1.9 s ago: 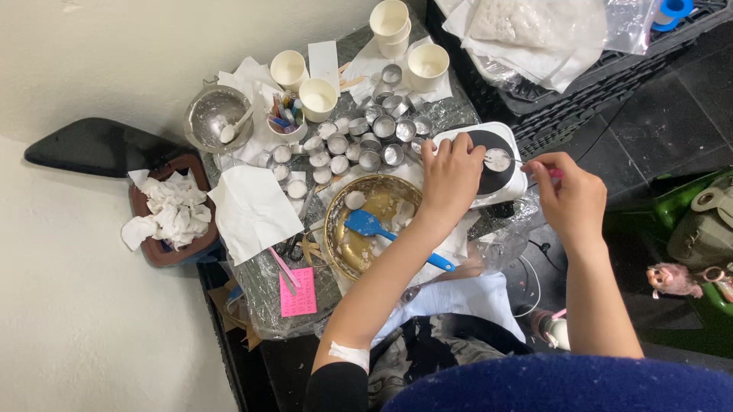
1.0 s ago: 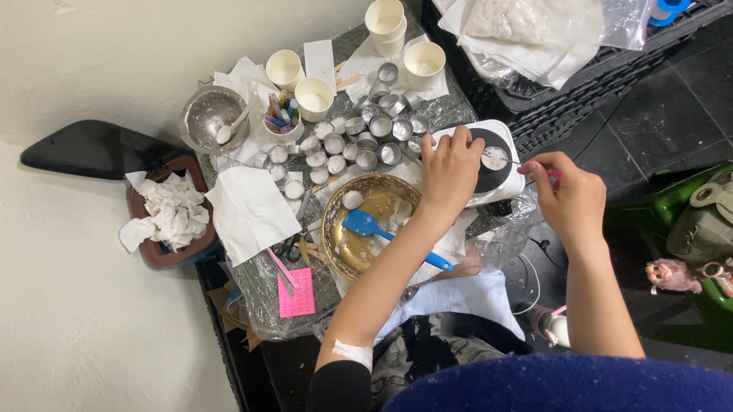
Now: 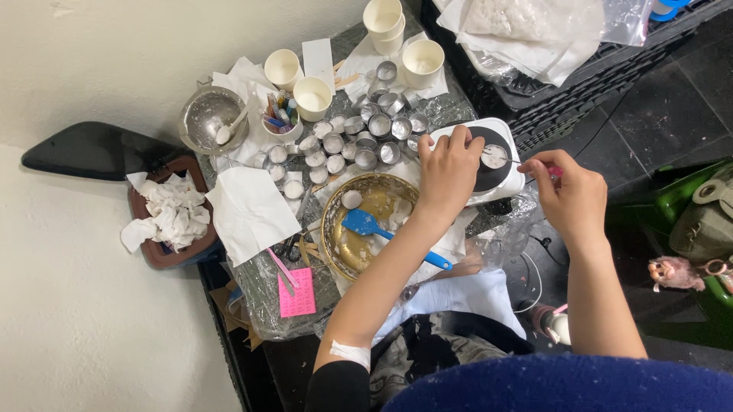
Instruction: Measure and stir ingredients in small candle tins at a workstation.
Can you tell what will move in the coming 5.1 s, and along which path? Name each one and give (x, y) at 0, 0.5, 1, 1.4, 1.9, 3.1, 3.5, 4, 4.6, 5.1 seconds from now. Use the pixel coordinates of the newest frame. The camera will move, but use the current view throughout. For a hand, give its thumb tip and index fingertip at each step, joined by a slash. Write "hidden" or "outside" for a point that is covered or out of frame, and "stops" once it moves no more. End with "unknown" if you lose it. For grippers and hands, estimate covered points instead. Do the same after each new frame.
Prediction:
metal tweezers: (483, 152) (443, 170) (377, 222) stops
left hand: (469, 152)/(476, 146) (446, 174)/(445, 165) (374, 230)/(372, 219) (377, 233)/(375, 224) stops
right hand: (531, 161)/(531, 161) (524, 160)/(524, 159) (516, 161)/(516, 159) (517, 156)/(517, 155) (530, 156)/(529, 156) (532, 155)/(529, 155) (543, 154)/(540, 156) (533, 155)/(528, 156) (546, 150)/(541, 154) (540, 150)/(536, 154)

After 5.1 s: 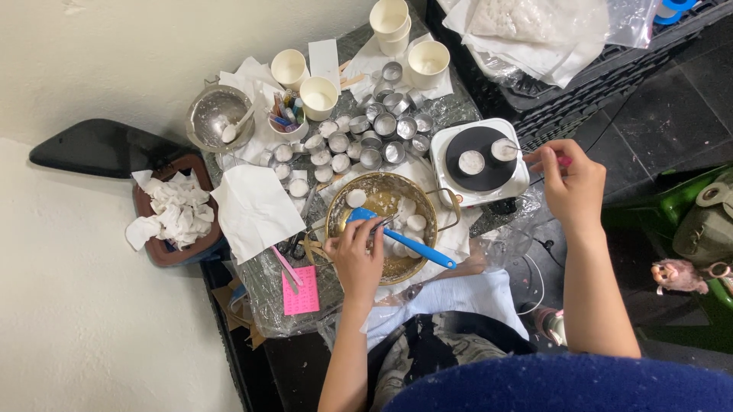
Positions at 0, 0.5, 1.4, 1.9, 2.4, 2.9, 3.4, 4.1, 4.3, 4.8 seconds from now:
metal tweezers: (384, 221) (385, 221) (386, 219) (488, 154) (483, 151) (487, 150) stops
left hand: (383, 229)/(380, 221) (383, 230)/(380, 222) (386, 226)/(385, 217) (479, 155)/(480, 156) (472, 156)/(475, 153) (474, 149)/(478, 151) (476, 159)/(479, 160) stops
right hand: (545, 147)/(540, 151) (544, 144)/(535, 150) (544, 143)/(537, 148) (539, 151)/(541, 151) (539, 149)/(538, 152) (541, 148)/(539, 152) (531, 142)/(531, 144) (534, 148)/(534, 151) stops

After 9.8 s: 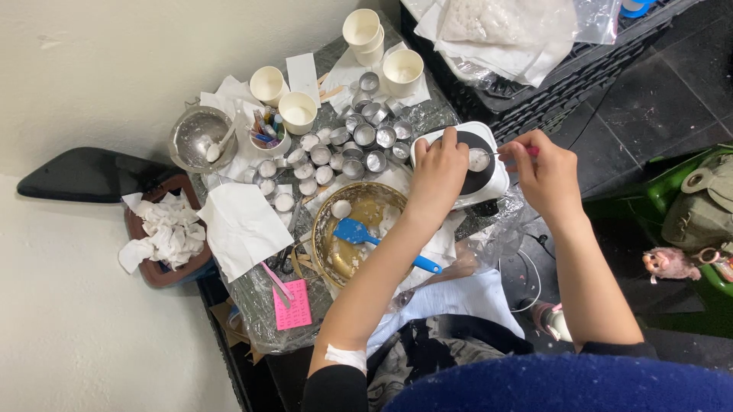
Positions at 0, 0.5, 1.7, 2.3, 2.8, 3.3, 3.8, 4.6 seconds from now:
metal tweezers: (470, 158) (469, 157) (474, 156) (473, 155) (471, 156) (470, 158) (471, 158) (452, 159)

